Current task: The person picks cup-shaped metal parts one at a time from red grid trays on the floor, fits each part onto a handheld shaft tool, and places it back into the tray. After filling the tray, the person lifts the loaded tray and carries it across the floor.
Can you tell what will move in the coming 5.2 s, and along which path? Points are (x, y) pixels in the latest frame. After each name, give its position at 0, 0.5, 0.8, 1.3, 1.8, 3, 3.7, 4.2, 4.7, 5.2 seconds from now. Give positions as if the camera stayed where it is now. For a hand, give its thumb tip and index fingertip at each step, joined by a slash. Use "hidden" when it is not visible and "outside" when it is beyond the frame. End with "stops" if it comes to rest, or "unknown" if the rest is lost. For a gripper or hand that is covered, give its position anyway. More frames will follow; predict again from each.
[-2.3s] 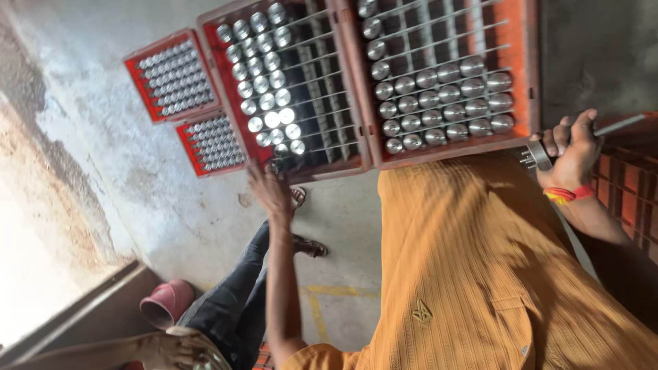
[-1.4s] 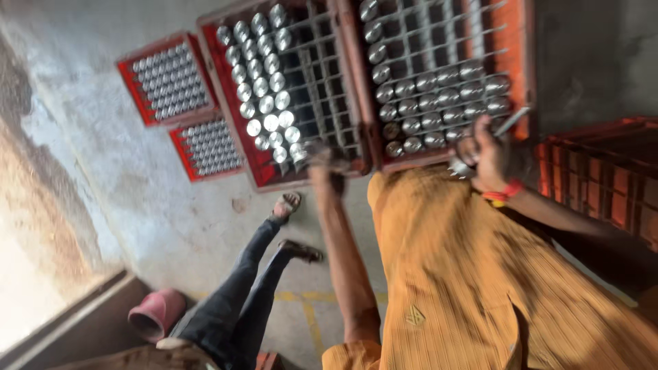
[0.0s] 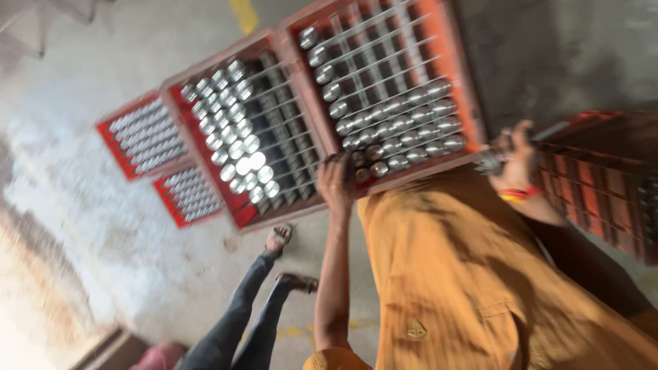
metal shaft tool with pins: (493, 161) (453, 157) (449, 170) (408, 174) (449, 161) (456, 171) (420, 173) (452, 166) (493, 134) (521, 113)
cup-shaped metal part: (271, 189) (275, 186) (259, 216) (392, 192) (440, 175) (357, 101) stops
cup-shaped metal part: (256, 194) (256, 194) (256, 194) (256, 194) (256, 194) (260, 196) (407, 187) (442, 175) (371, 99) (375, 93)
left hand: (347, 163)/(345, 153) (287, 186)/(274, 178) (297, 207)/(277, 198) (408, 188)/(396, 181) (453, 184)/(440, 164) (279, 201)/(255, 195) (427, 184)/(411, 174) (454, 184)/(442, 162) (362, 117)/(369, 85) (295, 175)/(273, 163)
right hand: (529, 123)/(509, 136) (474, 110)/(461, 129) (462, 120)/(451, 138) (424, 122)/(414, 143) (470, 117)/(457, 137) (476, 123)/(471, 140) (441, 120)/(428, 140) (478, 129)/(462, 147) (544, 87)/(521, 106) (537, 85)/(520, 102)

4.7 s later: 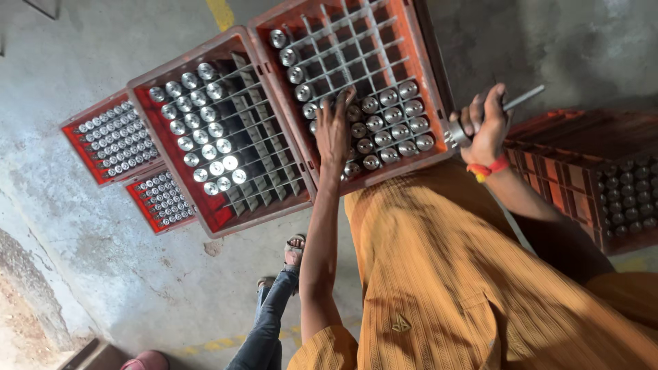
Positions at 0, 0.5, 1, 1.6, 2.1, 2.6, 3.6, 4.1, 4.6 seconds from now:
metal shaft tool with pins: (460, 134) (486, 113) (407, 171) (382, 161) (425, 149) (454, 121) (371, 167) (389, 183) (451, 102)
cup-shaped metal part: (239, 177) (239, 177) (241, 199) (371, 178) (412, 165) (358, 91) (362, 85) stops
cup-shaped metal part: (223, 183) (223, 183) (223, 183) (223, 183) (223, 183) (223, 183) (279, 182) (379, 194) (375, 87)
left hand: (335, 117)/(341, 86) (270, 177)/(247, 165) (259, 195)/(238, 186) (388, 177)/(373, 169) (427, 173)/(410, 151) (353, 117)/(357, 92) (305, 172)/(299, 184) (401, 198)/(390, 183) (382, 105)/(377, 75)
right hand: (505, 88)/(485, 107) (500, 86)/(485, 103) (403, 180)/(391, 160) (386, 173)/(372, 142) (434, 161)/(425, 130) (465, 135)/(460, 117) (378, 182)/(370, 152) (398, 199)/(380, 170) (448, 115)/(451, 95)

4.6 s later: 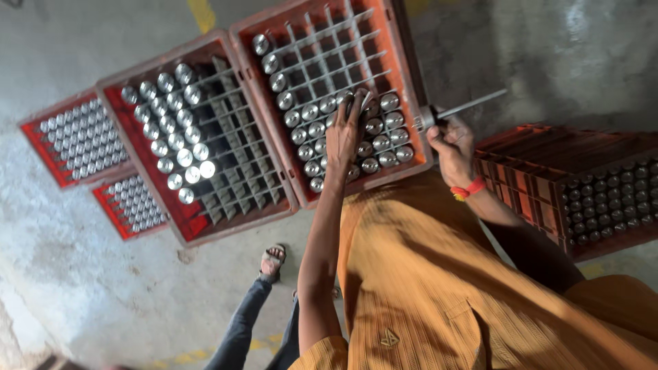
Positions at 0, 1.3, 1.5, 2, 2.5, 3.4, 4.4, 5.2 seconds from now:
metal shaft tool with pins: (429, 117) (368, 174) (352, 180) (389, 166) (463, 106) (397, 153) (363, 186) (416, 138)
cup-shaped metal part: (186, 195) (265, 199) (340, 197) (377, 182) (369, 97) (382, 81) stops
cup-shaped metal part: (207, 169) (207, 169) (207, 169) (207, 169) (207, 169) (212, 163) (348, 197) (300, 93)
left hand: (363, 116)/(359, 88) (289, 184)/(281, 191) (352, 194)/(340, 186) (396, 187)/(378, 169) (368, 109)/(362, 79) (229, 159)/(209, 148) (375, 195)/(361, 179) (284, 121)/(282, 101)
right hand: (427, 130)/(429, 110) (374, 183)/(366, 158) (361, 197)/(352, 167) (400, 181)/(389, 153) (460, 117)/(463, 95) (400, 163)/(397, 142) (372, 199)/(354, 176) (419, 153)/(419, 130)

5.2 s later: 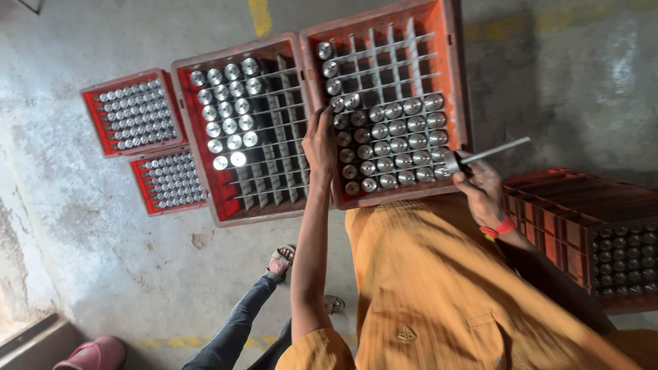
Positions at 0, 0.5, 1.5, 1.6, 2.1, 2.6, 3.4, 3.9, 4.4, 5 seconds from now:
metal shaft tool with pins: (453, 162) (446, 175) (401, 199) (413, 201) (437, 185) (467, 154) (422, 178) (395, 185) (420, 190) (471, 156)
cup-shaped metal part: (237, 158) (244, 157) (381, 209) (391, 210) (427, 196) (368, 96) stops
cup-shaped metal part: (220, 162) (220, 162) (220, 162) (220, 162) (220, 162) (220, 162) (222, 164) (347, 195) (411, 199) (389, 93)
left hand: (329, 126)/(331, 108) (256, 161)/(236, 146) (401, 211)/(387, 201) (409, 213)/(397, 198) (435, 209)/(429, 191) (354, 112)/(367, 85) (237, 165)/(217, 156) (369, 190)/(361, 189) (425, 208)/(411, 189) (377, 104)/(390, 84)
right hand: (454, 177)/(458, 155) (448, 186)/(450, 164) (409, 214)/(400, 185) (420, 214)/(411, 187) (446, 202)/(438, 176) (467, 169)/(473, 147) (428, 190)/(428, 168) (401, 200)/(397, 173) (428, 206)/(421, 182) (472, 168)/(475, 151)

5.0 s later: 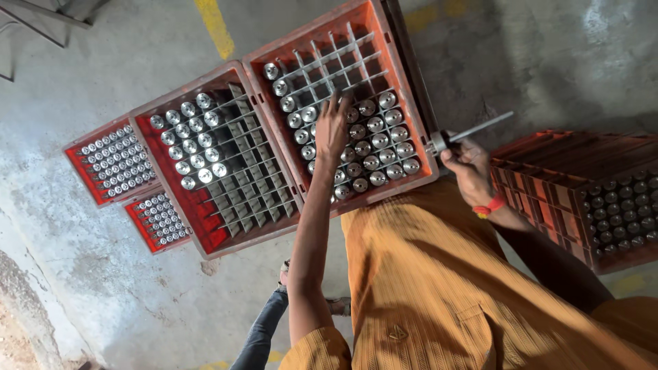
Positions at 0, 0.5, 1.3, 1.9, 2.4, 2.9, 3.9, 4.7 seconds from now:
metal shaft tool with pins: (440, 142) (429, 167) (362, 188) (398, 170) (439, 143) (436, 162) (402, 173) (406, 172)
cup-shaped metal part: (219, 170) (222, 168) (319, 209) (371, 196) (358, 93) stops
cup-shaped metal part: (205, 176) (205, 176) (205, 176) (205, 176) (205, 176) (208, 173) (249, 168) (322, 238)
left hand: (340, 108)/(346, 87) (241, 177)/(216, 167) (346, 192)/(340, 198) (393, 197)/(377, 176) (348, 106)/(369, 80) (230, 176)/(202, 166) (272, 162)/(259, 156) (363, 223)/(348, 208)
right hand: (444, 154)/(443, 137) (434, 178)/(432, 159) (371, 203)/(363, 177) (407, 182)/(401, 160) (442, 155)/(441, 134) (440, 172)/(440, 155) (409, 182)/(403, 161) (411, 181)/(406, 160)

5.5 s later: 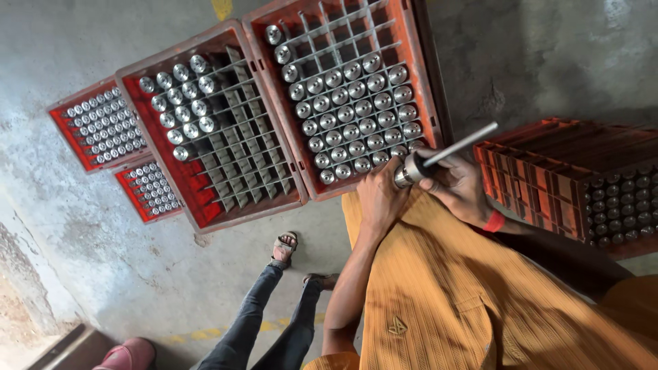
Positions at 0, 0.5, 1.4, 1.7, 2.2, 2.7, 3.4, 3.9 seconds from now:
metal shaft tool with pins: (416, 166) (470, 124) (434, 150) (415, 148) (393, 156) (383, 178) (458, 112) (433, 143)
cup-shaped metal part: (403, 177) (372, 126) (392, 51) stops
cup-shaped metal part: (181, 153) (181, 153) (178, 150) (179, 149) (247, 188) (369, 189) (303, 68) (309, 62)
left hand: (409, 180)/(402, 168) (381, 129)/(363, 112) (207, 141)/(175, 131) (207, 121)/(186, 131) (272, 170)/(274, 166) (394, 191)/(376, 180) (303, 79)/(307, 42) (228, 115)/(204, 110)
right hand: (424, 183)/(421, 151) (471, 136)/(478, 114) (439, 160)/(438, 139) (419, 157)/(418, 137) (399, 164)/(394, 141) (389, 194)/(380, 165) (461, 127)/(464, 102) (438, 154)/(438, 132)

